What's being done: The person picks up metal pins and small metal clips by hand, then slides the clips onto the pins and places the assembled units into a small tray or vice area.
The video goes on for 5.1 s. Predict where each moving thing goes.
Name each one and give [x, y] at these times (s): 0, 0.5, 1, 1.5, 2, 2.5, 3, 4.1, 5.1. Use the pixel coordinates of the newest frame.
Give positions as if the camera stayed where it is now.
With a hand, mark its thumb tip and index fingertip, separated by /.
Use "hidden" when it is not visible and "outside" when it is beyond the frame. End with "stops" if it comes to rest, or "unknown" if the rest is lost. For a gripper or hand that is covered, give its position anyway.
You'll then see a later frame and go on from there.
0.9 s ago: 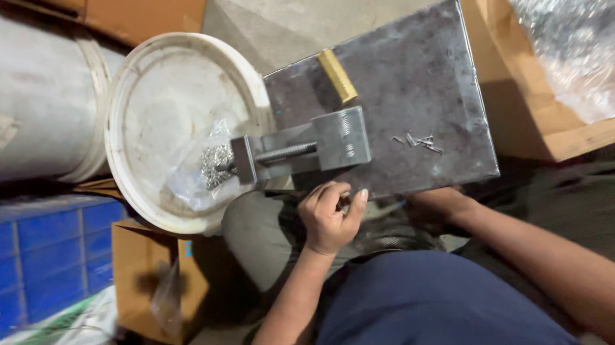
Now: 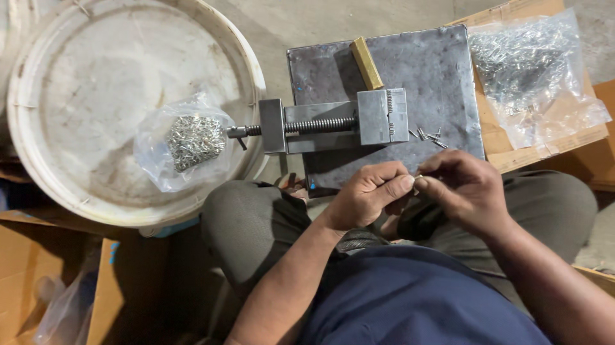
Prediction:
small metal pin: [416, 178] [402, 128] [394, 127] [388, 132] [388, 132] [388, 132] [388, 132] hidden hidden
small metal pin: hidden hidden hidden hidden hidden hidden [404, 171] [396, 140] [393, 131]
left hand: [408, 181]/[407, 197] [405, 167]/[399, 179] [406, 168]/[401, 180] [408, 168]/[402, 179] [404, 172]/[397, 179] [407, 173]/[404, 175] [401, 178]/[410, 180] [398, 166]/[397, 167] [402, 167]/[403, 166]
right hand: [421, 183]/[427, 175] [413, 130]/[418, 124] [403, 132]/[409, 124] [404, 134]/[405, 123] [420, 141]/[415, 129] [420, 136]/[424, 119] [416, 172]/[413, 167] [402, 143]/[409, 138] [400, 134]/[407, 128]

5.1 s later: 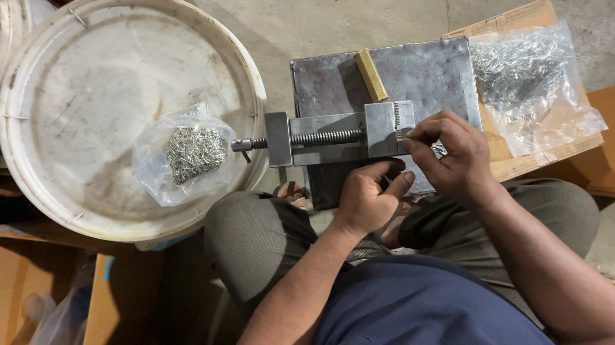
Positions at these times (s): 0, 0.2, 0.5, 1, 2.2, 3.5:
small metal pin: hidden hidden hidden hidden [428, 154] [417, 180]
left hand: [412, 176]/[413, 175] [414, 177]/[412, 175] [414, 178]/[407, 174] [412, 183]/[404, 176] [417, 185]/[409, 175] [415, 188]/[420, 175]
right hand: [410, 142]/[417, 136] [409, 142]/[416, 137] [408, 148]/[410, 139] [463, 145]/[464, 137] [434, 156]/[438, 153] [423, 178]/[416, 184]

